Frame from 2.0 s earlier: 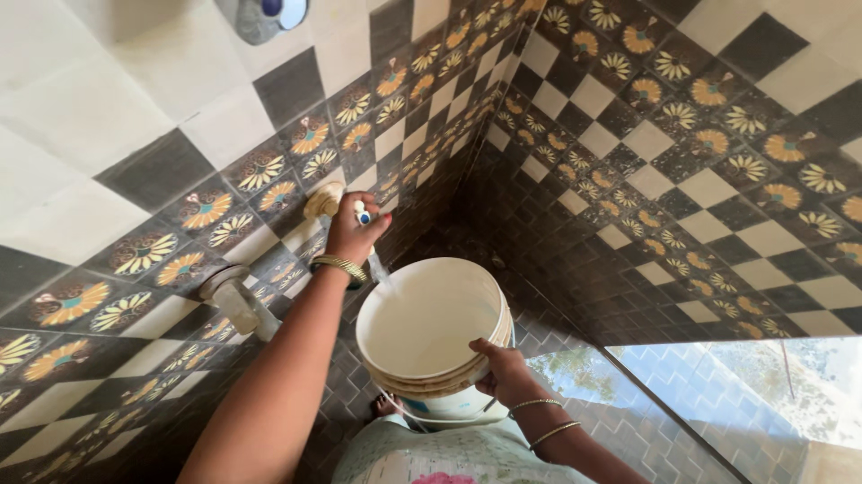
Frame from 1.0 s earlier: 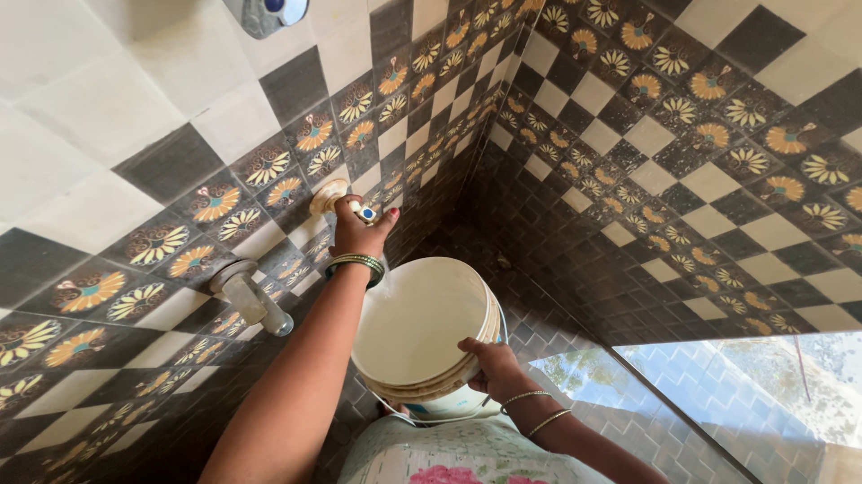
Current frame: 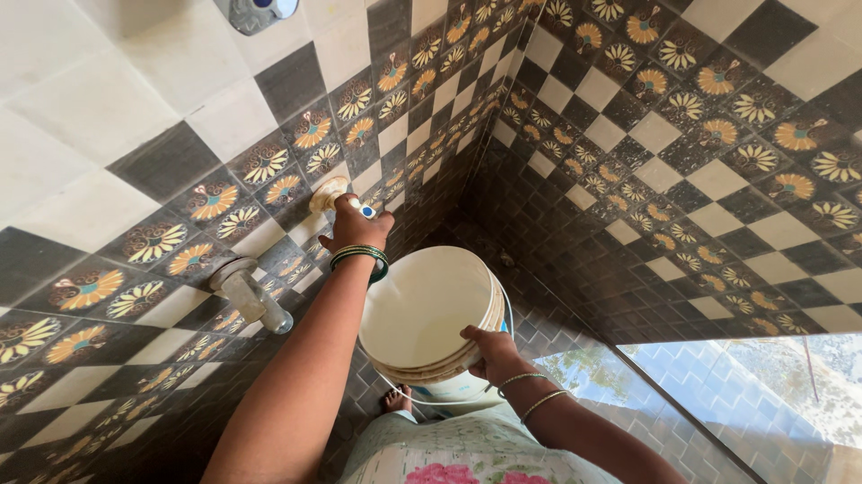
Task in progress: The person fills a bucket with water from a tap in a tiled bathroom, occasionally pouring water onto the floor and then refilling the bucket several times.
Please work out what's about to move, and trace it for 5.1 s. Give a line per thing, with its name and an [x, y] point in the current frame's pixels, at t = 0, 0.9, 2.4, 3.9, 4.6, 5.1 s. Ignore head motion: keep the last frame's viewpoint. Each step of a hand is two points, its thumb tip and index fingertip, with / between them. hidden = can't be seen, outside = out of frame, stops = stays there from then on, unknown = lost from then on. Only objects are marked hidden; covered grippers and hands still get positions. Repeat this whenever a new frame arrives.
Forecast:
white plastic bucket with blue label: [434, 328] [434, 333] [435, 332] [437, 332] [449, 314] [509, 356]
left hand: [389, 216]/[351, 198] [387, 219]/[349, 199] [387, 218]/[348, 195] [368, 241]/[367, 200] [427, 358]/[428, 349] [502, 365]/[506, 370]
right hand: [463, 330]/[470, 339] [464, 336]/[469, 344] [464, 335]/[470, 342] [464, 337]/[470, 345] [474, 341]/[471, 355] [522, 398]/[567, 382]

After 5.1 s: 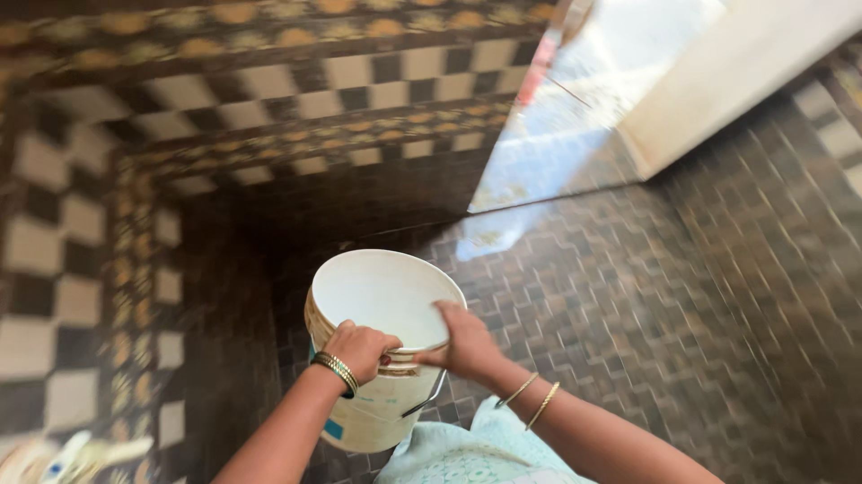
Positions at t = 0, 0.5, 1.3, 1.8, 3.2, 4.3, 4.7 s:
white plastic bucket with blue label: [381, 344] [486, 293] [773, 222] [681, 276] [634, 276] [399, 308] [410, 368]
white tap handle with blue dot: [63, 461] [63, 461] [63, 461] [63, 461] [63, 461] [63, 461] [121, 445]
left hand: [383, 356]/[392, 354] [487, 282]/[493, 273] [741, 247]/[744, 238] [790, 253]/[800, 248] [629, 224]/[627, 210] [374, 366]/[350, 357] [311, 359]/[281, 323]
right hand: [420, 359]/[437, 304] [490, 290]/[498, 301] [797, 241]/[784, 246] [698, 264]/[689, 278] [631, 267]/[628, 275] [463, 310]/[460, 317] [444, 347]/[462, 323]

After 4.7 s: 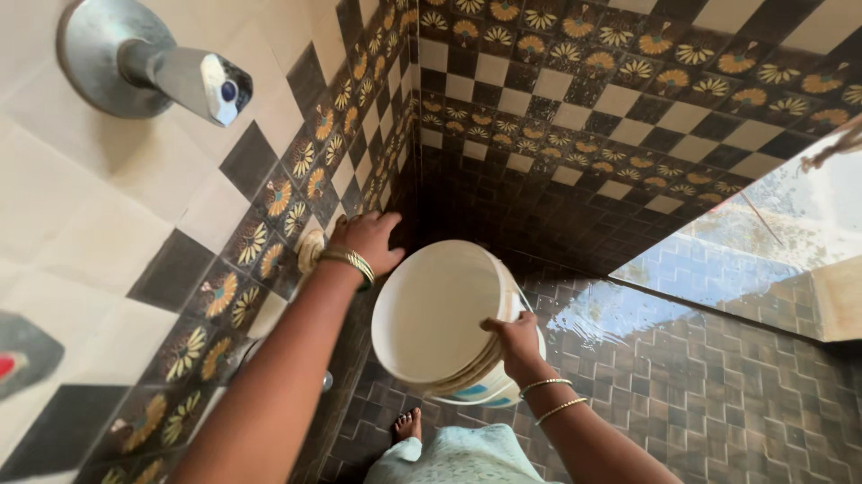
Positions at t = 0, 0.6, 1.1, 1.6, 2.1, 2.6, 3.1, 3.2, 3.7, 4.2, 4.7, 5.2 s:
white plastic bucket with blue label: [451, 323] [425, 319] [417, 339] [422, 339] [428, 341] [431, 345] [427, 336] [426, 337] [433, 349] [440, 346] [441, 349] [429, 339]
white tap handle with blue dot: [321, 239] [336, 247] [348, 254] [348, 255] [348, 250] stops
left hand: [397, 254]/[393, 218] [346, 240]/[334, 218] [371, 273]/[355, 235] [373, 265]/[347, 244] [378, 247]/[340, 232] [375, 251]/[336, 231] [370, 256]/[336, 236] [370, 256]/[336, 236] [372, 256]/[337, 236] [370, 257]/[334, 237] [370, 255]/[329, 233] [368, 250]/[323, 232]
right hand: [488, 321]/[511, 316] [461, 329]/[477, 327] [445, 349]/[463, 343] [447, 346]/[457, 342] [449, 351]/[456, 347] [451, 354]/[462, 350] [455, 350]/[461, 346] [454, 351]/[459, 346] [459, 356]/[476, 352] [457, 336]/[484, 325] [448, 328]/[456, 329] [455, 330]/[474, 327]

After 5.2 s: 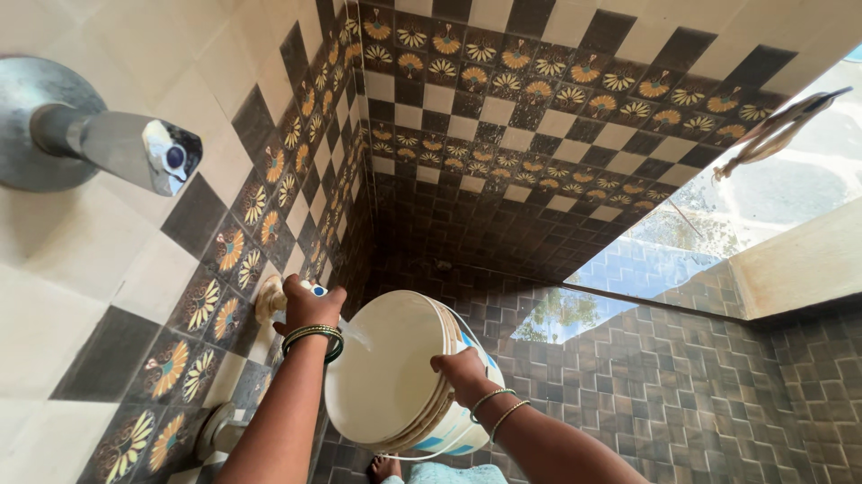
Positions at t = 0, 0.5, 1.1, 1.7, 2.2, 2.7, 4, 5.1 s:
white plastic bucket with blue label: [409, 375] [407, 381] [415, 388] [413, 391] [416, 401] [491, 408] [809, 460] [773, 378]
left hand: [341, 292]/[292, 278] [344, 296]/[296, 278] [343, 300]/[298, 282] [337, 305]/[320, 278] [315, 309]/[321, 295] [313, 301]/[319, 284] [660, 371]/[654, 365] outside
right hand: [435, 363]/[453, 357] [430, 371]/[451, 362] [434, 378]/[449, 371] [435, 382]/[450, 374] [432, 392]/[454, 385] [519, 412]/[527, 406] outside [781, 395]/[792, 383]

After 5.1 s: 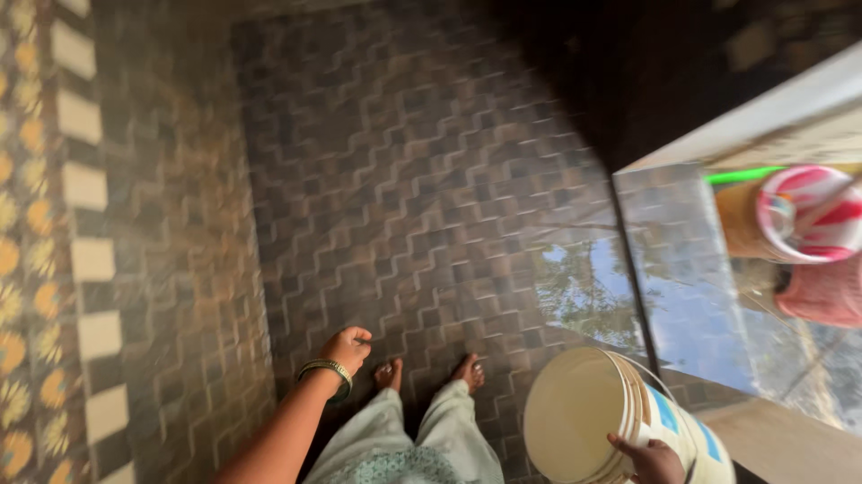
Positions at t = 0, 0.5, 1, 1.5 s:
white plastic bucket with blue label: [622, 425] [537, 375] [494, 372] [538, 430]
left hand: [367, 348]/[367, 340] [379, 354]/[379, 348] [381, 315]/[383, 303] [385, 327]/[385, 315]
right hand: [606, 432]/[628, 448] [489, 349]/[518, 363] [523, 412]/[523, 411] [530, 385]/[548, 413]

